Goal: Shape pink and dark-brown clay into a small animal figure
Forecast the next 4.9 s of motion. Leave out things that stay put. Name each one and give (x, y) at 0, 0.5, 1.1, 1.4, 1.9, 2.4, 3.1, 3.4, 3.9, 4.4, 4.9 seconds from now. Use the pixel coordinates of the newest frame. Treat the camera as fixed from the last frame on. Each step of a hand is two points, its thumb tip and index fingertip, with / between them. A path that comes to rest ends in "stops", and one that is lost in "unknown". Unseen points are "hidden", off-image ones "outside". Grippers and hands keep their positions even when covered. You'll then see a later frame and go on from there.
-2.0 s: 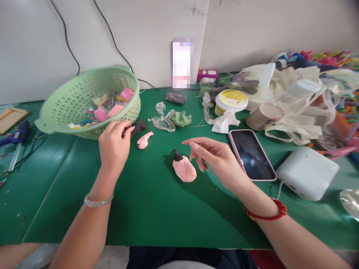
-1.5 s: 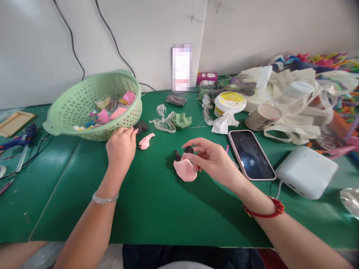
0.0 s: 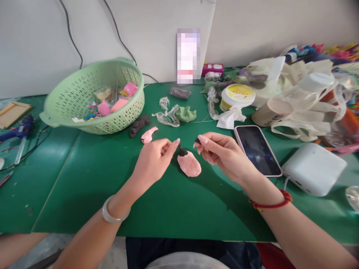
pink clay figure with dark-brown stalk: (189, 164) (196, 162) (190, 152) (189, 153) (189, 153) (188, 150) (188, 149) stops
left hand: (182, 142)/(174, 157) (199, 161)/(185, 157) (192, 150)/(179, 144) (190, 149)/(179, 143) (193, 150)/(180, 143) (189, 144)/(178, 142) (192, 146)/(179, 142) (194, 150)/(180, 143) (192, 146)/(178, 141) stops
right hand: (199, 137)/(197, 148) (204, 134)/(199, 136) (198, 142)/(195, 135) (197, 144)/(192, 140) (200, 139)/(197, 140) (202, 135)/(200, 137) (194, 144)/(198, 128) (196, 144)/(199, 128) (193, 146)/(195, 141) stops

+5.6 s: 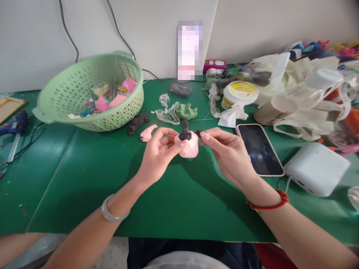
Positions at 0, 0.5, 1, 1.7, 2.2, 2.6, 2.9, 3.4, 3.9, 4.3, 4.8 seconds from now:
pink clay figure with dark-brown stalk: (188, 144) (190, 146) (188, 144) (189, 145) (181, 136) (182, 138) (183, 138) (182, 138) (182, 139) (183, 139) (184, 143)
small dark-brown clay ear piece: (198, 134) (199, 135) (201, 134) (202, 134) (198, 136) (199, 140) (201, 141) (201, 142) (201, 143) (198, 142) (196, 132)
left hand: (192, 143)/(177, 138) (195, 148)/(179, 140) (192, 144)/(177, 138) (192, 143)/(178, 138) (180, 148)/(187, 148) (183, 150)/(190, 149) (185, 152)/(193, 154) (185, 153)/(194, 154) (185, 153)/(193, 155) (186, 152)/(192, 155) (185, 137)/(173, 133)
right hand: (201, 135)/(202, 136) (200, 133)/(201, 138) (205, 128)/(202, 138) (205, 131)/(203, 138) (194, 151)/(198, 131) (200, 143)/(197, 141) (202, 143)/(197, 143) (201, 143)/(197, 143) (203, 143)/(200, 145) (202, 143)/(201, 147) (192, 143)/(193, 132)

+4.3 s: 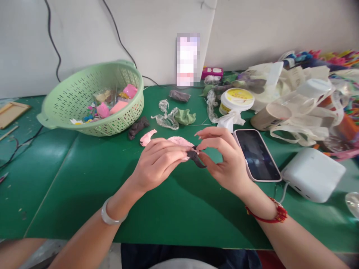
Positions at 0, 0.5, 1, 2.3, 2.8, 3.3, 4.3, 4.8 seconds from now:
pink clay figure with dark-brown stalk: (181, 144) (182, 149) (182, 148) (186, 152) (185, 150) (189, 149) (192, 152) (192, 152)
large dark-brown clay lump: (138, 127) (138, 127) (138, 127) (139, 125) (136, 128) (139, 126) (188, 144) (189, 157)
small dark-brown clay ear piece: (196, 148) (195, 138) (195, 138) (195, 140) (195, 138) (196, 136) hidden hidden
left hand: (184, 158)/(190, 160) (183, 143)/(172, 138) (183, 142)/(172, 138) (139, 133)/(138, 127) (178, 136)/(184, 140) (143, 130)/(141, 126) (172, 145)/(182, 134) (192, 163)/(187, 147)
right hand: (200, 148)/(198, 153) (190, 148)/(192, 137) (188, 149)/(188, 141) (191, 156)/(192, 152) (191, 151)/(187, 139) (194, 148)/(189, 138) (201, 137)/(194, 141) (194, 144)/(199, 158)

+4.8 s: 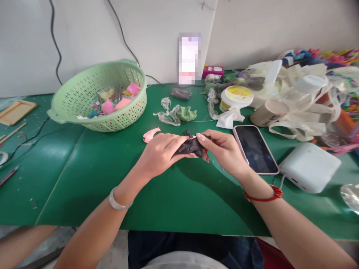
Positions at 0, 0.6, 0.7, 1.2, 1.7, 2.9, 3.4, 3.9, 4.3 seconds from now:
large dark-brown clay lump: (191, 147) (143, 126) (142, 125) (142, 123) (144, 124) (138, 124) stops
small dark-brown clay bit: hidden (210, 127) (205, 130) (201, 132) (197, 137) hidden (179, 142) hidden hidden
left hand: (194, 155)/(189, 141) (147, 126)/(139, 119) (144, 126)/(138, 121) (145, 124)/(142, 120) (144, 126)/(147, 121) (187, 157)/(198, 141) (183, 145)/(187, 138) (179, 130)/(179, 138) (186, 145)/(196, 138)
right hand: (195, 136)/(200, 151) (209, 122)/(207, 133) (208, 123)/(204, 135) (204, 128)/(196, 138) (193, 137)/(191, 148) (186, 153)/(190, 169) (198, 132)/(201, 141) (192, 142)/(198, 139) (178, 165)/(180, 160)

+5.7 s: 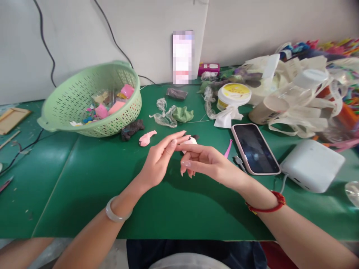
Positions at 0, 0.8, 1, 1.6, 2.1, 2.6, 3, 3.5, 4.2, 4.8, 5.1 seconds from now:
small dark-brown clay bit: hidden (179, 143) (178, 145) (176, 147) (178, 145) (180, 146) (180, 145) (182, 149) stops
left hand: (177, 141)/(187, 132) (166, 128)/(171, 133) (169, 130)/(171, 136) (169, 129)/(169, 139) (166, 128)/(171, 133) (171, 133)/(168, 130) (179, 140)/(179, 143) (184, 143)/(180, 145) (183, 142)/(181, 148) (187, 148)/(187, 143) (187, 148)/(185, 146)
right hand: (181, 163)/(170, 151) (183, 154)/(175, 150) (184, 154)/(176, 152) (184, 153)/(178, 152) (184, 151)/(179, 152) (186, 150)/(180, 149) (178, 156)/(180, 152) (180, 153)/(184, 160) (184, 152)/(185, 155) (189, 150)/(184, 153) (188, 149)/(184, 150)

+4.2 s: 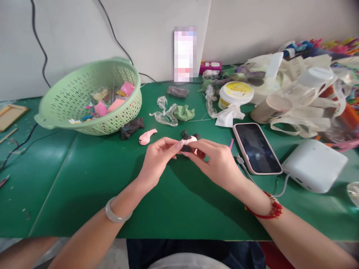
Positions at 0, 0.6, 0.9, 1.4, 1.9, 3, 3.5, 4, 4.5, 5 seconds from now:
small dark-brown clay bit: (187, 149) (186, 146) (185, 147) (186, 150) (191, 139) (182, 147) (185, 153) (196, 135) (141, 124) (173, 135)
left hand: (185, 141)/(182, 147) (189, 147)/(188, 142) (188, 147)/(187, 146) (189, 149)/(186, 145) (168, 128)/(165, 127) (184, 139)/(183, 142) (189, 150)/(186, 146) (187, 148)/(184, 148) (184, 150)/(182, 152) (172, 135)/(173, 133)
right hand: (185, 152)/(186, 155) (190, 149)/(185, 152) (190, 148)/(185, 150) (187, 152)/(187, 158) (194, 143)/(194, 147) (189, 151)/(185, 152) (188, 152)/(185, 156) (198, 138)/(194, 139) (143, 128)/(151, 133) (179, 138)/(179, 141)

